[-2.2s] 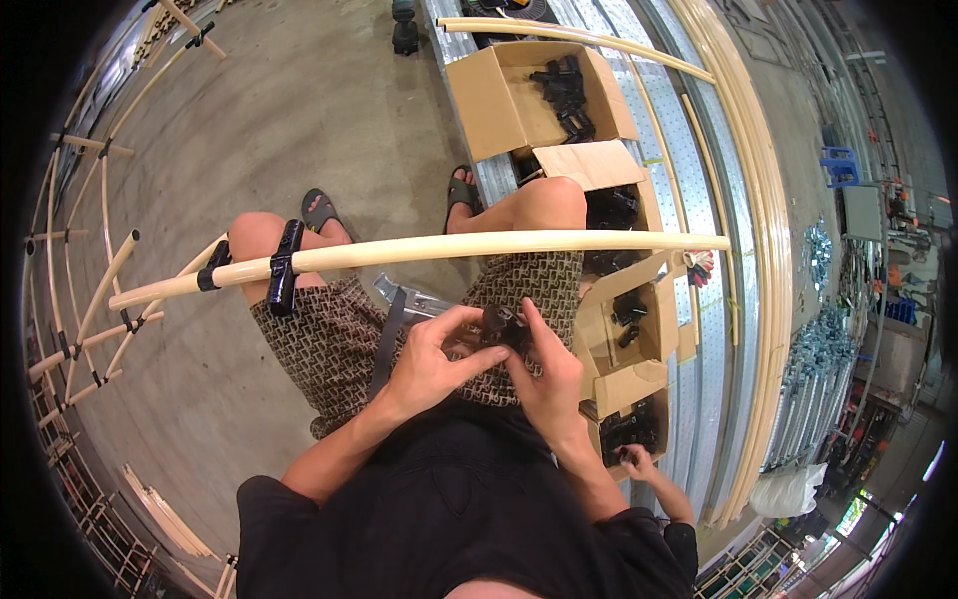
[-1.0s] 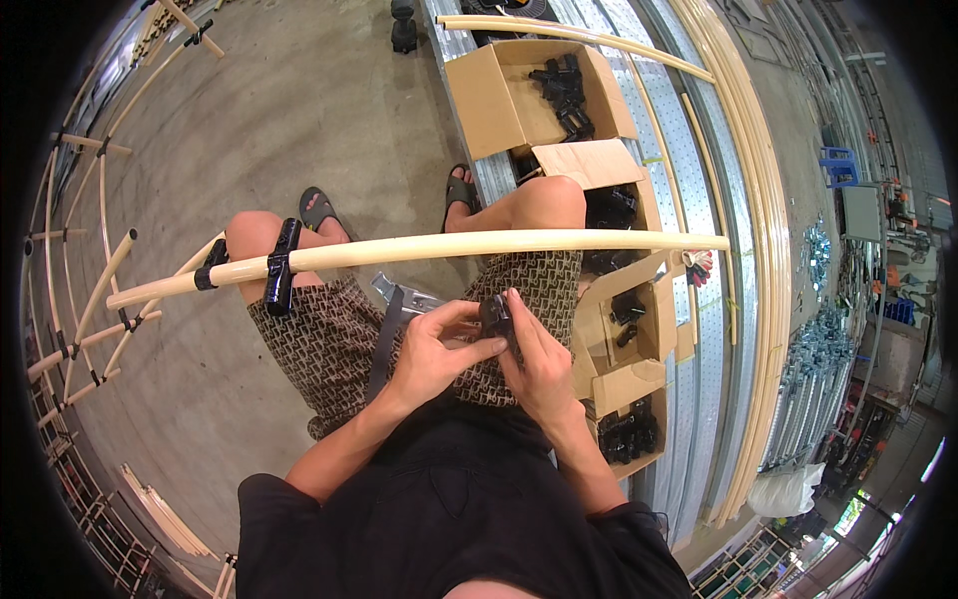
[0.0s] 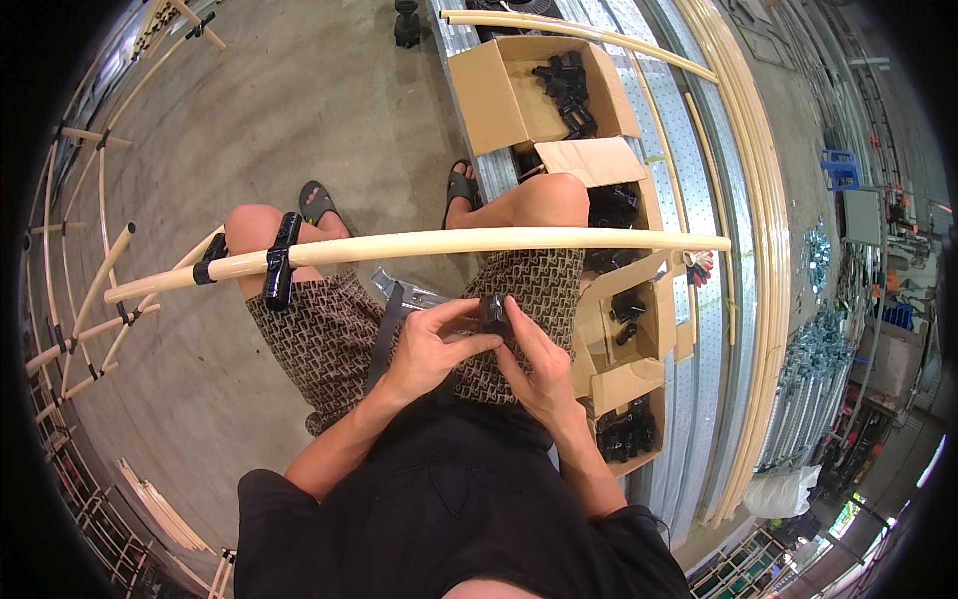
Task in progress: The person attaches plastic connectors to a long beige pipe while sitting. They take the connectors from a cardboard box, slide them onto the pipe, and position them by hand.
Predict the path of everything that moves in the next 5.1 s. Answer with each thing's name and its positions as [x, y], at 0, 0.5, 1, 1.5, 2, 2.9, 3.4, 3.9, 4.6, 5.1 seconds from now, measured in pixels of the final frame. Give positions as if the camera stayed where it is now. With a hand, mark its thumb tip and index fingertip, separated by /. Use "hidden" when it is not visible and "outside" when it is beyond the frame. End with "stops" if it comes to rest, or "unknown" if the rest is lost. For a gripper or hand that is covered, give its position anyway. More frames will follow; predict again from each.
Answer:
black pipe connector: [494, 314] [492, 317] [484, 328] [523, 349] [567, 345] [553, 322] [558, 322] [542, 325] [536, 321] [536, 318]
left hand: [493, 341]/[493, 305] [492, 341]/[493, 310] [485, 358]/[485, 322] [516, 370]/[515, 331] [538, 336]/[542, 321] [532, 336]/[537, 323] [538, 333]/[543, 317] [522, 330]/[523, 329] [514, 331]/[517, 320] [514, 331]/[520, 319]
right hand: [504, 346]/[510, 299] [504, 347]/[512, 301] [501, 351]/[502, 337] [518, 362]/[523, 344] [573, 349]/[571, 346] [552, 333]/[555, 337] [558, 330]/[565, 330] [538, 338]/[548, 334] [534, 331]/[541, 329] [533, 326]/[542, 331]

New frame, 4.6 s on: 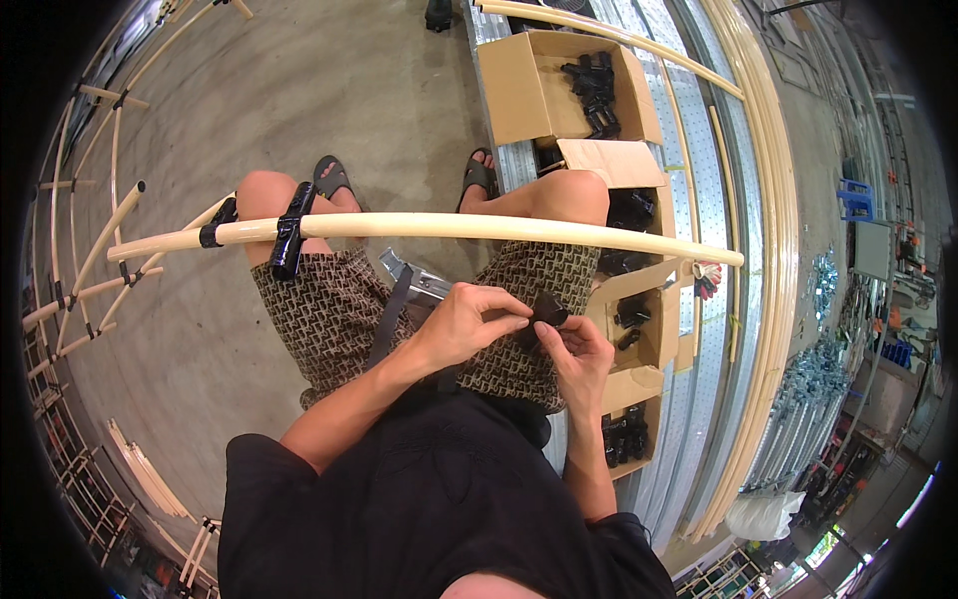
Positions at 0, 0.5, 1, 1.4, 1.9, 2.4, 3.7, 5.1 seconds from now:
black pipe connector: [545, 316] [546, 313] [543, 311] [538, 314] [539, 304] [537, 188] [500, 114] [429, 206]
left hand: [522, 324]/[526, 313] [522, 323]/[529, 312] [521, 318]/[527, 305] [522, 318]/[520, 306] [512, 322]/[521, 307] [360, 399]/[383, 367] [284, 310]/[284, 308] [409, 215]/[407, 178]
right hand: [542, 326]/[549, 325] [542, 321]/[550, 327] [540, 320]/[547, 328] [537, 321]/[544, 326] [541, 314]/[550, 320] [544, 184]/[548, 200] [493, 99]/[510, 109] [426, 222]/[449, 216]

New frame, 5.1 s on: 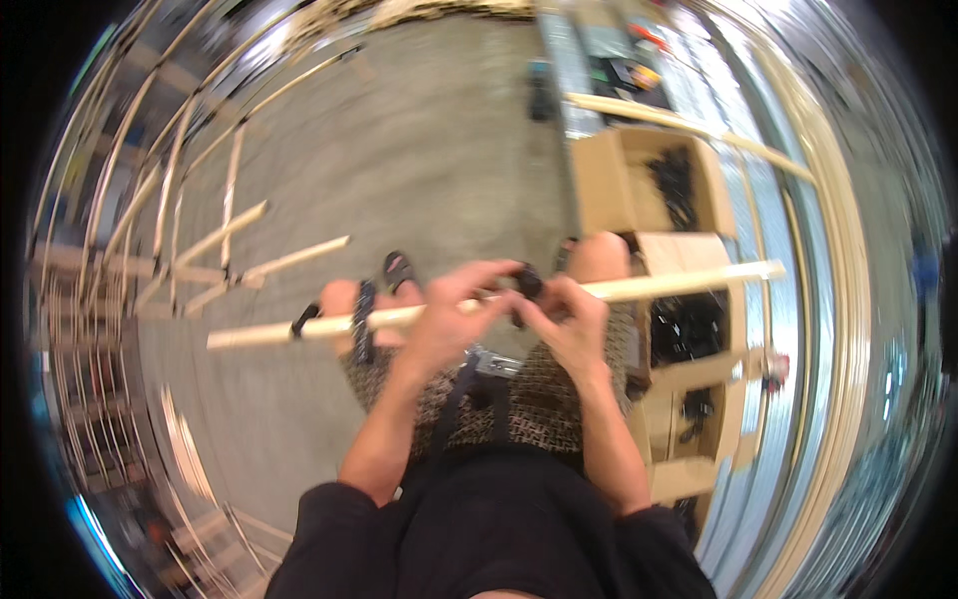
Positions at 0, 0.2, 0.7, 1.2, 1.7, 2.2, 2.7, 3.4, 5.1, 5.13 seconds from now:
black pipe connector: [525, 288] [536, 306] [522, 310] [496, 325] [498, 334] [512, 334] [510, 346] [506, 368] [597, 322] [623, 322]
left hand: [509, 293]/[511, 262] [528, 317]/[532, 282] [511, 308]/[515, 285] [480, 318]/[483, 296] [476, 326]/[476, 305] [487, 325]/[480, 302] [463, 341]/[476, 322] [493, 374]/[489, 384] [520, 318]/[522, 307] [505, 309]/[507, 295]
right hand: [522, 301]/[541, 298] [536, 322]/[554, 319] [519, 330]/[533, 318] [494, 354]/[509, 332] [497, 362]/[514, 337] [513, 353]/[526, 333] [530, 368]/[531, 331] [541, 385]/[518, 357] [595, 327]/[620, 316] [620, 326]/[644, 318]

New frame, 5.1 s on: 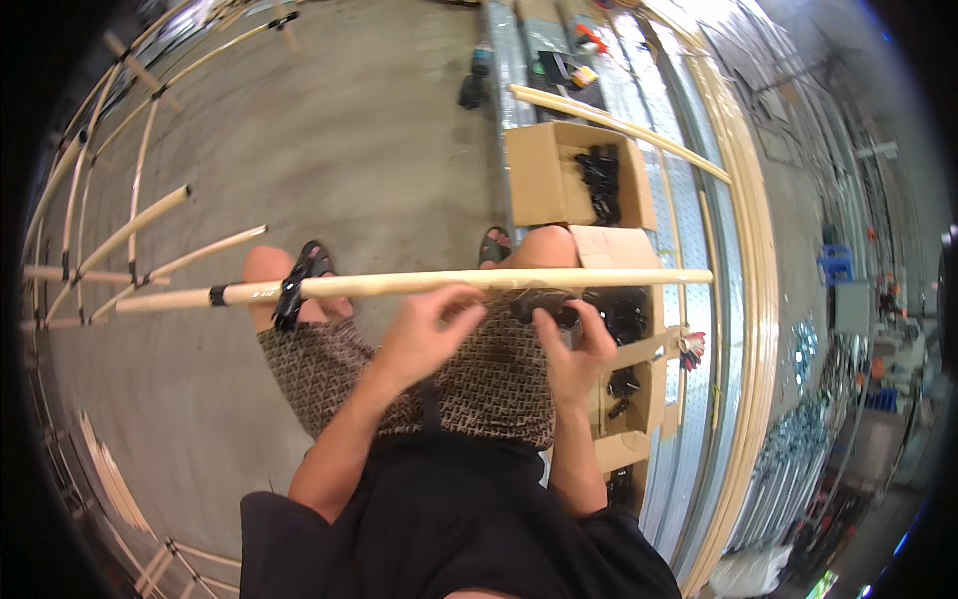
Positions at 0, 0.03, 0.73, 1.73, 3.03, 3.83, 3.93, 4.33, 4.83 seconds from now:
black pipe connector: [545, 308] [568, 307] [717, 280] [710, 279] [695, 272] [618, 244] [611, 242] [601, 254] [582, 241]
left hand: [470, 307]/[469, 295] [455, 299]/[454, 284] [446, 292]/[436, 271] [445, 305]/[442, 276] [431, 302]/[418, 280] [425, 290]/[417, 262] [418, 289]/[411, 260] [399, 297]/[390, 281] [414, 285]/[406, 270]
right hand: [544, 313]/[567, 302] [566, 311]/[589, 302] [716, 269]/[718, 280] [706, 276]/[710, 282] [693, 269]/[695, 271] [614, 243]/[630, 242] [599, 241]/[616, 239] [588, 251]/[600, 247] [570, 242]/[585, 239]

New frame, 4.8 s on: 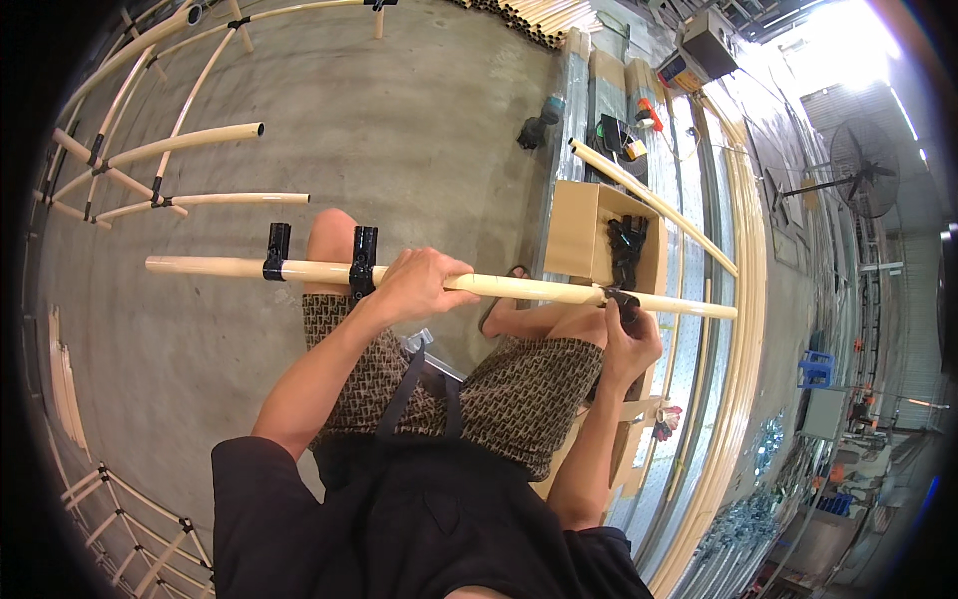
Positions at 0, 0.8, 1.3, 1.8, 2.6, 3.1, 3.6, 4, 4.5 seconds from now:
black pipe connector: [623, 304] [613, 299] [610, 305] [603, 301] [591, 303] [549, 306] [518, 309] [501, 307] [497, 307]
right hand: [614, 302]/[625, 302] [604, 298]/[615, 297] [601, 301]/[611, 304] [596, 299]/[608, 294] [581, 311]/[598, 300] [543, 309]/[561, 298] [507, 315]/[528, 301] [491, 315]/[513, 301] [486, 315]/[509, 301]

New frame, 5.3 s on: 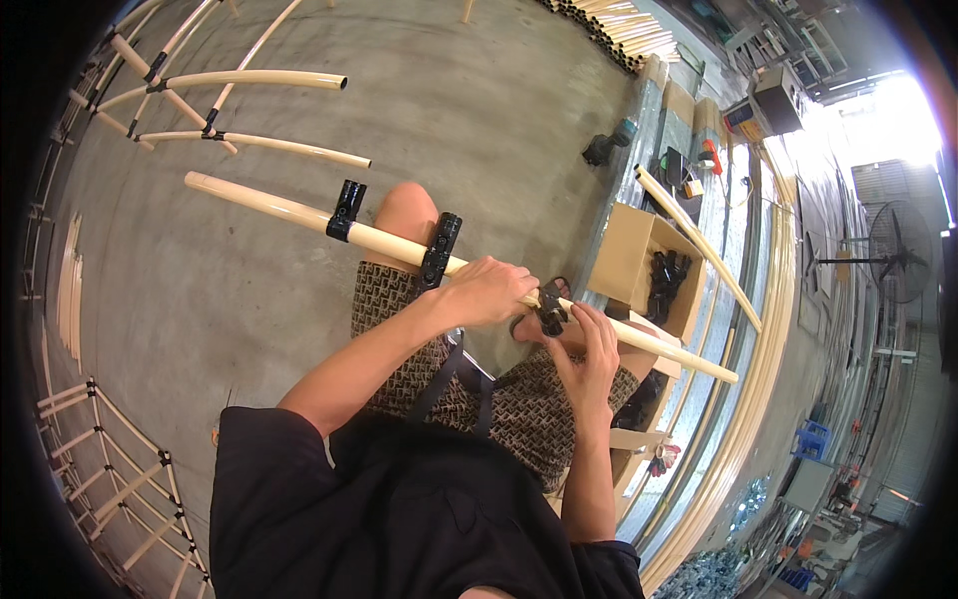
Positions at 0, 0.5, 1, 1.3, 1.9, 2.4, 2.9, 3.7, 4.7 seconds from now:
black pipe connector: [549, 311] [541, 310] [536, 305] [534, 301] [538, 305] [547, 293] [550, 287] stops
right hand: [547, 338]/[575, 306] [538, 333]/[566, 306] [529, 322]/[556, 308] [527, 320]/[552, 306] [534, 325]/[552, 317] [547, 310]/[567, 300] [550, 298]/[571, 285] [549, 295]/[565, 278] [542, 288]/[542, 262]

